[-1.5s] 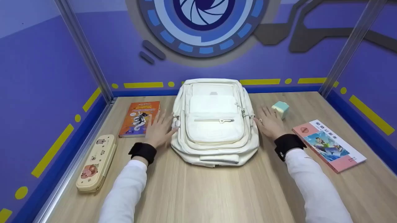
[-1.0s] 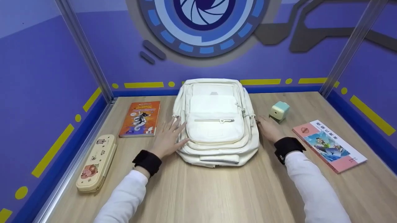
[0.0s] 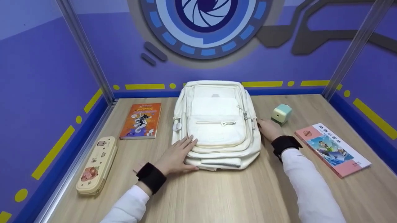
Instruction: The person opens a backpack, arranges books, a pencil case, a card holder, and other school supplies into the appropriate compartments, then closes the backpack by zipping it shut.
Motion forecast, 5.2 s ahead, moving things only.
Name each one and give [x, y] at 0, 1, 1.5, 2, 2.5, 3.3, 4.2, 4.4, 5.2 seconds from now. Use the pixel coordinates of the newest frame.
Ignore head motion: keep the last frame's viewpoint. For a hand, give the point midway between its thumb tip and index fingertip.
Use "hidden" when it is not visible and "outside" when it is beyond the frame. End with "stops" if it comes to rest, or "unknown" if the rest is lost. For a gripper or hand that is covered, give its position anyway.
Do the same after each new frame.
right hand: [258, 126] [261, 132] [264, 138] [265, 144] [267, 151] [263, 160] [248, 159] [247, 158] [234, 155]

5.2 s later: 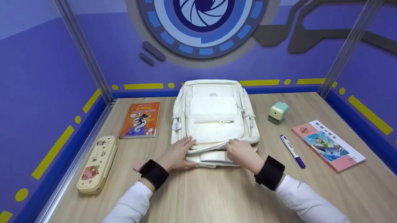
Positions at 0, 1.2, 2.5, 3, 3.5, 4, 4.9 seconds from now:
right hand: [233, 152] [222, 155] [232, 147] stops

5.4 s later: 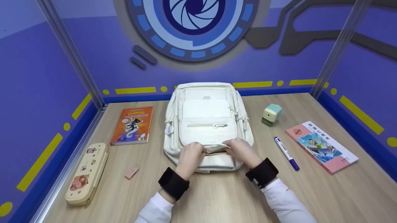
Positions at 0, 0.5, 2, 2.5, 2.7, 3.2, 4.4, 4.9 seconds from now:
left hand: [205, 155] [200, 157] [171, 158] [164, 150] [162, 147] [162, 145] [163, 129] [163, 125]

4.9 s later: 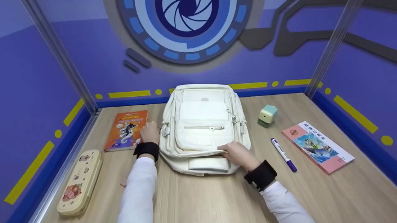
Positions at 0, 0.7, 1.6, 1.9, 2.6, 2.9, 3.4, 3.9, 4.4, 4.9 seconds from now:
orange book: [127, 130] [127, 130] [127, 130] [127, 130] [128, 130] [128, 130] [129, 127] [130, 131] [130, 146] [140, 167]
left hand: [158, 129] [161, 135] [131, 140] [124, 142] [126, 143] [125, 144] [122, 137] [124, 137] [120, 154] [126, 177]
right hand: [222, 156] [225, 154] [227, 133] [226, 128] [227, 125] stops

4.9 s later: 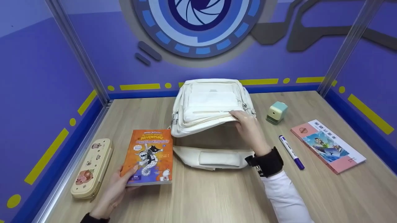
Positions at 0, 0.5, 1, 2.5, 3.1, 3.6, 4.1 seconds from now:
orange book: [148, 157] [173, 166] [201, 158] [217, 131] stops
left hand: [135, 166] [159, 172] [187, 163] [205, 124] unknown

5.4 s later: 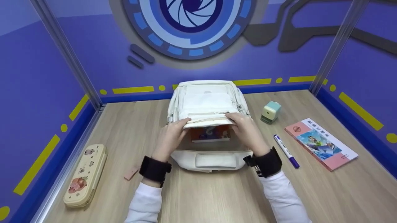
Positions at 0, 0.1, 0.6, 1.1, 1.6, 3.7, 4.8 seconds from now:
pink and white book: [321, 144] [321, 144] [321, 144] [321, 144] [318, 143] hidden [270, 166]
right hand: [229, 122] [230, 123] [231, 125] [273, 137] [326, 146] unknown

